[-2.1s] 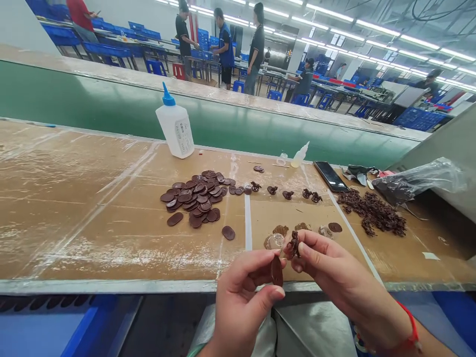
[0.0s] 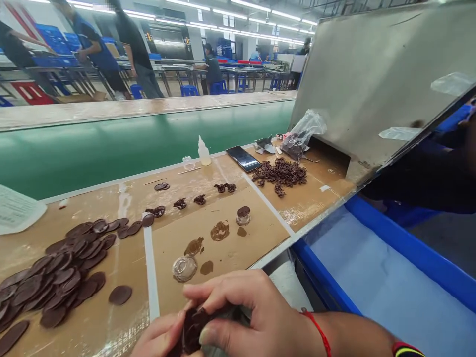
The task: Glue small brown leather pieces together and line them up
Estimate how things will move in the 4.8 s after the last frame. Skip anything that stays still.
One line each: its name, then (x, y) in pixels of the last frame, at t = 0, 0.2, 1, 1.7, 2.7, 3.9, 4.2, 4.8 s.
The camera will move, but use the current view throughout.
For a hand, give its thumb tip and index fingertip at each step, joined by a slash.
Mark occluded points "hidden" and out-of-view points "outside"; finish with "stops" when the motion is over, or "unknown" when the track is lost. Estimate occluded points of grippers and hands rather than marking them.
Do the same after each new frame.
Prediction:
brown oval base piece: hidden hidden (226, 320) outside outside outside outside outside
small brown horse figure: (198, 325) (222, 314) (237, 311) (225, 346) hidden (207, 354) stops
right hand: (196, 345)/(195, 343) (223, 332)/(224, 331) (244, 327)/(239, 323) outside/(216, 355) unknown

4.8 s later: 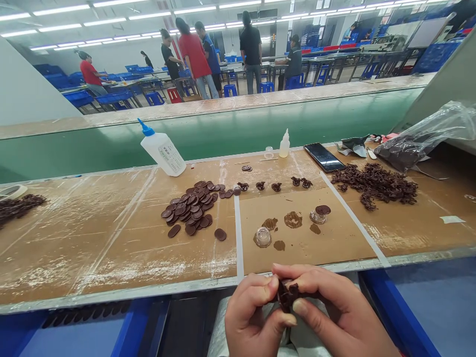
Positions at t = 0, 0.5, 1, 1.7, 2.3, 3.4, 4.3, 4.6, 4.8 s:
brown oval base piece: (282, 296) (282, 293) (280, 295) (286, 297) (293, 273) (313, 186) stops
small brown horse figure: (292, 293) (291, 291) (289, 293) (295, 294) (303, 269) (314, 182) stops
brown oval base piece: (220, 234) (220, 234) (220, 234) (220, 234) (220, 234) (215, 236) (217, 250) (258, 276) (296, 295)
small brown horse figure: hidden hidden hidden hidden hidden (368, 191) (349, 218) (339, 233) (293, 242)
left hand: (298, 328)/(281, 294) (298, 323)/(282, 293) (295, 320)/(280, 293) (303, 325)/(287, 296) (265, 280)/(266, 270) (219, 236)/(220, 236) (204, 257)/(216, 252) (247, 277)/(257, 279) (287, 300)/(300, 301)
right hand: (294, 303)/(286, 297) (295, 302)/(291, 296) (293, 303)/(289, 296) (298, 303)/(293, 297) (308, 269)/(307, 276) (364, 182)/(365, 183) unknown

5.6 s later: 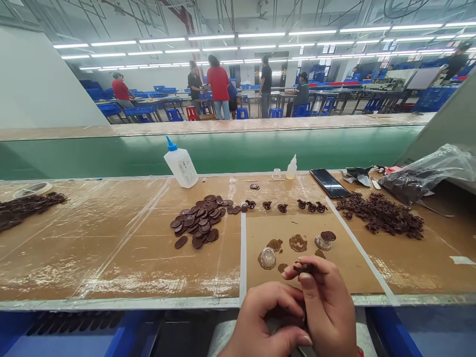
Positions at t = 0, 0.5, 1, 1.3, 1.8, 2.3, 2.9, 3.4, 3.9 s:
brown oval base piece: (271, 305) (255, 299) (241, 301) (241, 301) (240, 299) (240, 292) (243, 292) (240, 289) (243, 280)
small brown horse figure: (303, 268) (277, 248) (271, 253) (269, 254) (269, 254) (271, 252) (269, 254) stops
left hand: (322, 353)/(310, 323) (263, 324)/(257, 295) (256, 334)/(247, 292) (258, 331)/(249, 292) (256, 323)/(246, 288) (254, 320)/(244, 281) (255, 319)/(246, 283) (252, 314)/(242, 281) (251, 295)/(244, 271)
right hand: (306, 271)/(299, 261) (281, 250)/(276, 254) (278, 252)/(270, 255) (277, 253)/(267, 256) (277, 255)/(269, 258) (278, 252)/(270, 254) (274, 254)/(271, 257) (272, 257)/(269, 260) (269, 253)/(269, 265)

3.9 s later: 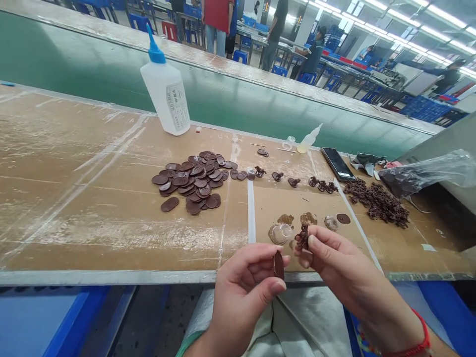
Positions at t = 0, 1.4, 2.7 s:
brown oval base piece: (279, 266) (310, 281) (313, 275)
small brown horse figure: (303, 238) (327, 279) (325, 275)
left hand: (287, 283)/(276, 253) (324, 309)/(309, 272) (327, 307)/(314, 266)
right hand: (306, 234)/(296, 245) (331, 283)/(324, 280) (326, 287)/(319, 272)

